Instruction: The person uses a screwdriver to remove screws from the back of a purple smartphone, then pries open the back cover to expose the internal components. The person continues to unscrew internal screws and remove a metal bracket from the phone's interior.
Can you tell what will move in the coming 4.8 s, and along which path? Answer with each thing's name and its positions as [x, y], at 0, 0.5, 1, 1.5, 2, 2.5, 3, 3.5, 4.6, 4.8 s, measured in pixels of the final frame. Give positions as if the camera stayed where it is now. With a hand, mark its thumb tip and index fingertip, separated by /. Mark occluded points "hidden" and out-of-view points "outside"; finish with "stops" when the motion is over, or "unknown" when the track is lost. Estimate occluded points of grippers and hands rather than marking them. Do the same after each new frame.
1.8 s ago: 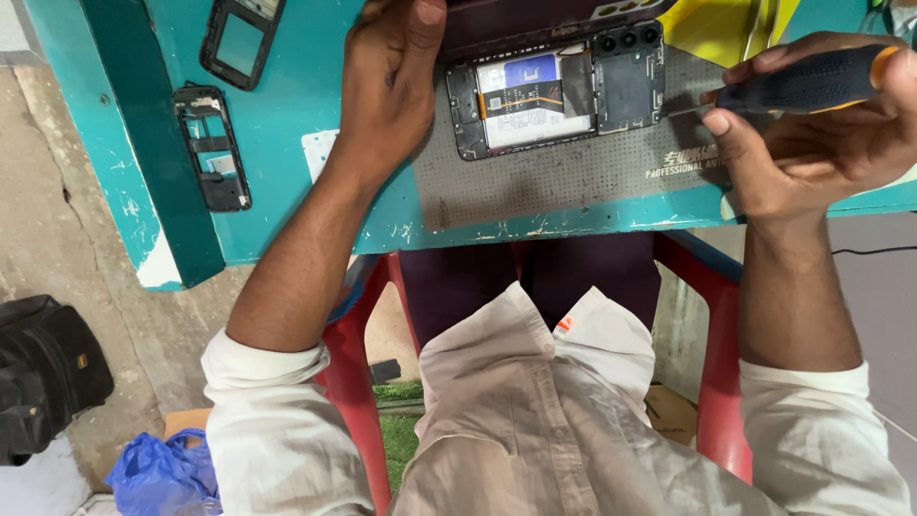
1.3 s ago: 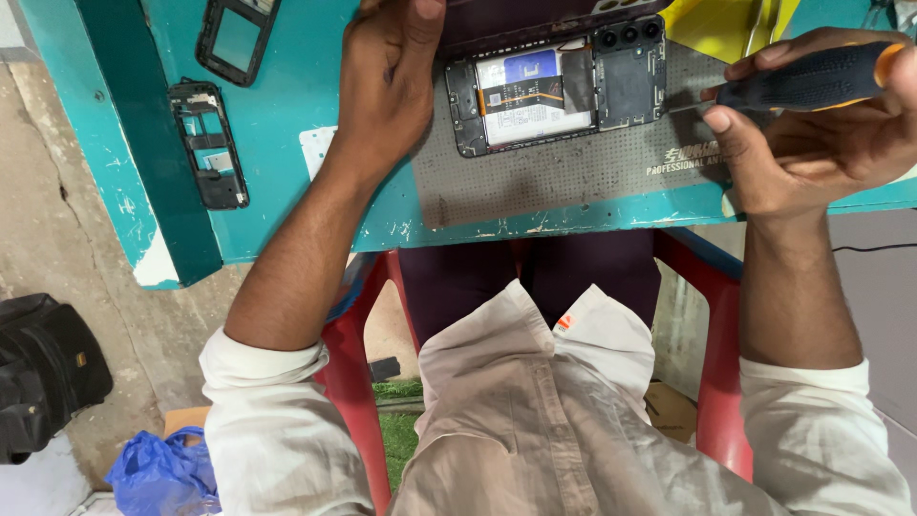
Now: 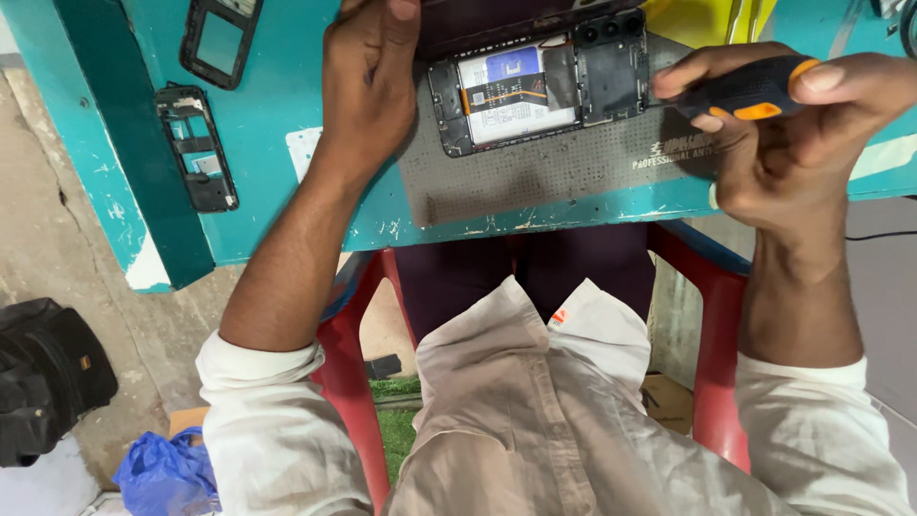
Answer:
black and orange screwdriver: [741, 90] [737, 79] [725, 95] [740, 72] [749, 54] [728, 79] [741, 79] [756, 62] [784, 53] [779, 58]
purple phone back cover: [523, 16] [520, 21] [520, 21] [519, 19] [521, 19] [521, 20] [520, 23] [520, 25] [507, 30] [504, 34]
left hand: [404, 7]/[398, 66] [401, 5]/[383, 71] [401, 5]/[386, 73] [403, 6]/[383, 72] [401, 6]/[384, 78] [403, 10]/[383, 80] [403, 12]/[386, 87] [407, 11]/[401, 81] [412, 9]/[419, 56] [414, 12]/[418, 59]
right hand: [721, 106]/[779, 73] [711, 86]/[809, 55] [663, 116]/[777, 75] [699, 93]/[782, 59] [695, 96]/[806, 38] [677, 119]/[815, 63] [668, 127]/[797, 65] [679, 96]/[817, 32] [695, 102]/[778, 49] [686, 110]/[794, 51]

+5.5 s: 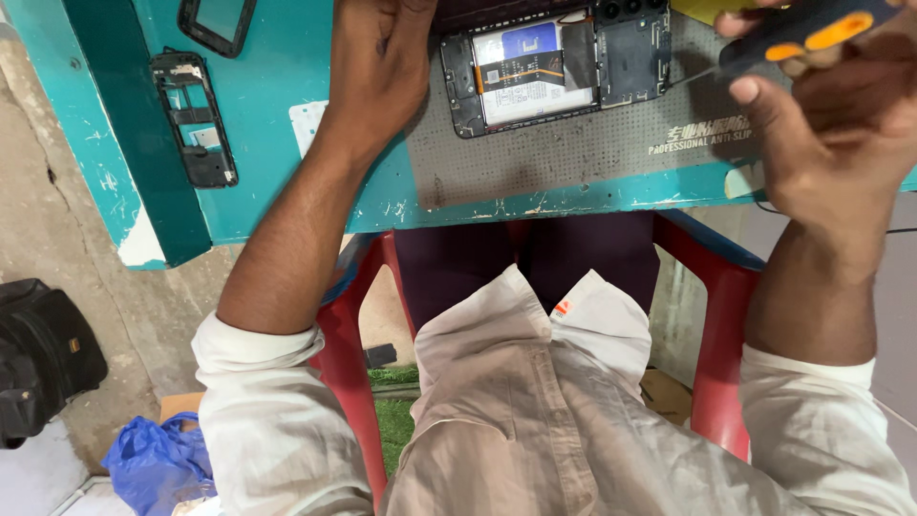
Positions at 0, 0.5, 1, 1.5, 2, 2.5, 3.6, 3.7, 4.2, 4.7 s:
black and orange screwdriver: [802, 33] [795, 32] [823, 30] [865, 16] [720, 8] [701, 5] stops
purple phone back cover: [523, 9] [521, 6] [529, 2] outside outside outside outside outside outside outside
left hand: outside/[435, 34] outside/[437, 33] outside/[412, 59] outside/[399, 52] outside/[404, 48] outside/[407, 62] outside/[411, 62] outside/[407, 66] outside/[417, 52] outside/[413, 59]
right hand: [708, 108]/[865, 13] [706, 100]/[883, 17] [694, 95]/[847, 10] [788, 65]/[810, 51] [694, 73]/[724, 31] [683, 95]/[682, 94] [699, 55]/[694, 42] [701, 48]/[696, 34] [754, 80]/[757, 66] [636, 84]/[634, 61]

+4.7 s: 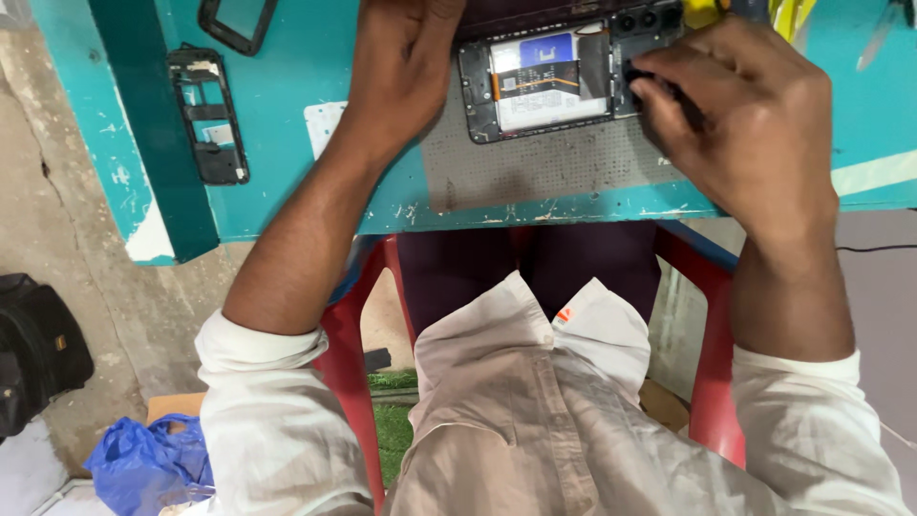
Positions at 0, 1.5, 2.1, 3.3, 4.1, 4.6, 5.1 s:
purple phone back cover: [556, 7] [537, 13] [542, 18] [530, 21] [531, 23] [539, 20] [542, 17]
left hand: outside/[431, 65] [459, 0]/[459, 53] [470, 9]/[456, 63] [458, 2]/[450, 58] [456, 4]/[441, 62] outside/[439, 68] [459, 0]/[438, 75]
right hand: [652, 97]/[652, 74] [637, 37]/[635, 22] [636, 34]/[630, 31] [619, 114]/[628, 103] [678, 125]/[713, 109] [629, 129]/[694, 79] [669, 46]/[669, 14]

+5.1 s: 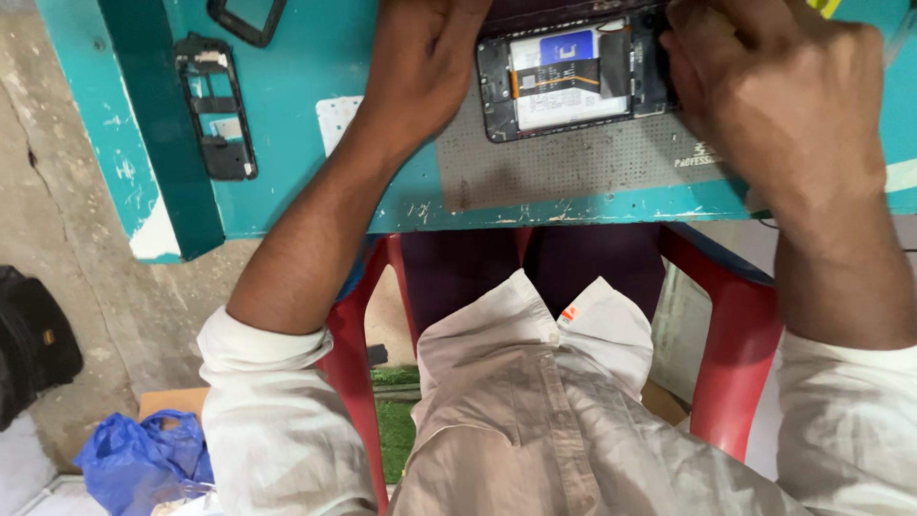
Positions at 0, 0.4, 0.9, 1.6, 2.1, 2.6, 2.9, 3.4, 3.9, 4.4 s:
black and orange screwdriver: [767, 32] [767, 32] [767, 32] [767, 32] [757, 14] [831, 14] outside hidden hidden hidden
purple phone back cover: [566, 10] [558, 6] [559, 7] [559, 13] [564, 10] [569, 3] outside outside [588, 4] [585, 5]
small black camera bracket: [656, 20] hidden hidden [736, 110] stops
left hand: outside/[456, 67] outside/[476, 44] outside/[475, 49] outside/[455, 61] outside/[456, 58] outside/[447, 51] outside/[441, 56] outside/[443, 53] outside/[441, 59] outside/[441, 63]
right hand: [697, 43]/[701, 11] [672, 40]/[677, 11] [675, 18]/[676, 6] [757, 108]/[772, 109] [748, 55]/[809, 24] [824, 50]/[835, 19] [805, 32]/outside [796, 3]/outside outside [787, 0]/outside

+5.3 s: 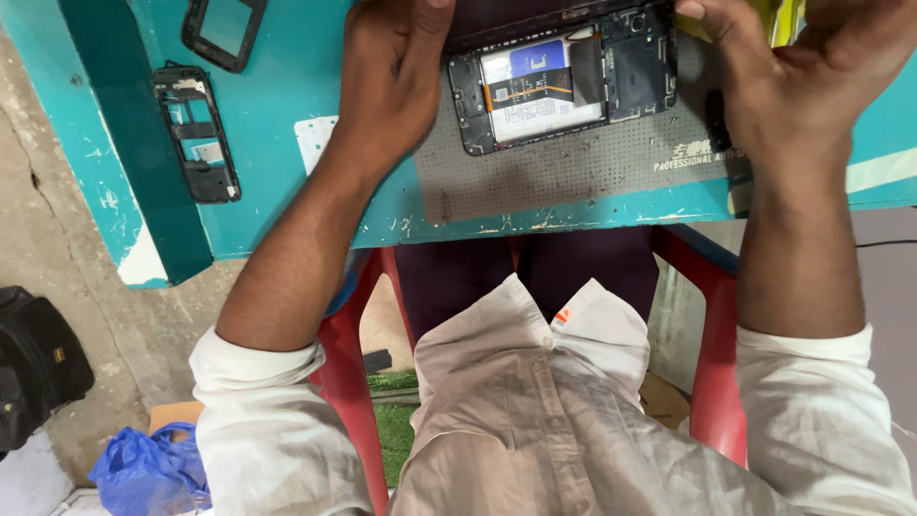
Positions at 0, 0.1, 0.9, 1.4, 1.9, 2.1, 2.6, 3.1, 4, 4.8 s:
purple phone back cover: [552, 14] [550, 13] [548, 13] [545, 16] [538, 15] [538, 18] [533, 13] [533, 9] [538, 11] [529, 10]
left hand: [437, 2]/[414, 74] outside/[407, 70] [495, 51]/outside [517, 170]/[503, 70] [498, 206]/[511, 71] [500, 199]/[504, 56] [494, 189]/[497, 36] stops
right hand: [722, 26]/outside [727, 21]/outside [727, 10]/outside [710, 3]/outside outside outside [727, 2]/outside outside [712, 2]/[717, 5] [708, 18]/[733, 0]

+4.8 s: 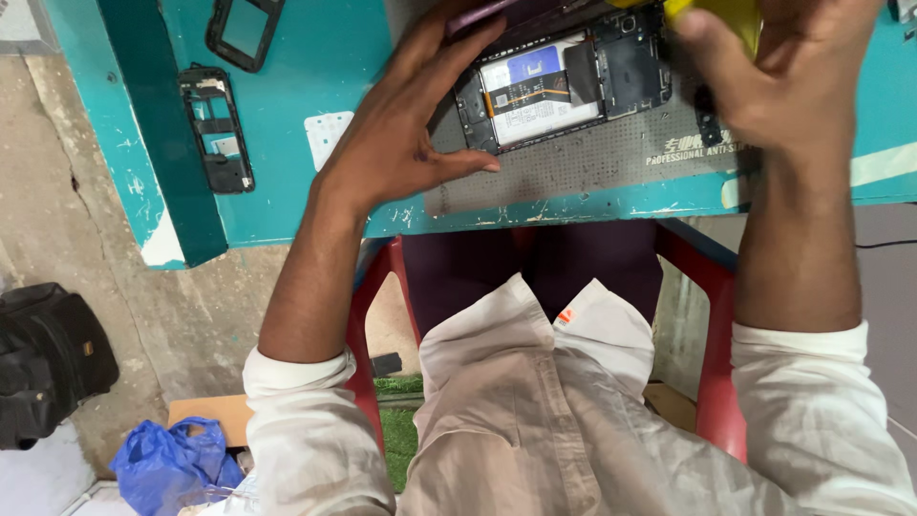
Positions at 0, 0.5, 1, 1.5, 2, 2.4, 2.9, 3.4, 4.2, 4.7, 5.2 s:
black and orange screwdriver: hidden hidden [525, 148] [779, 21] outside outside outside outside outside outside outside
purple phone back cover: [527, 11] [528, 11] [527, 20] [534, 17] [552, 8] [551, 14] [549, 11] [550, 0] outside outside [539, 0]
left hand: [495, 181]/[491, 32] [497, 181]/[488, 29] [496, 177]/[492, 36] [501, 177]/[492, 36] [495, 182]/[491, 38] [496, 184]/[489, 40] [496, 182]/[489, 36] [496, 183]/[487, 33] [496, 186]/[490, 26] [496, 184]/[488, 19] [502, 187]/[498, 8]
right hand: [698, 18]/[721, 0] [727, 34]/outside [542, 196]/[536, 131] [736, 68]/[735, 33] outside outside outside [734, 13]/outside [739, 5]/outside [735, 1]/outside [723, 7]/outside

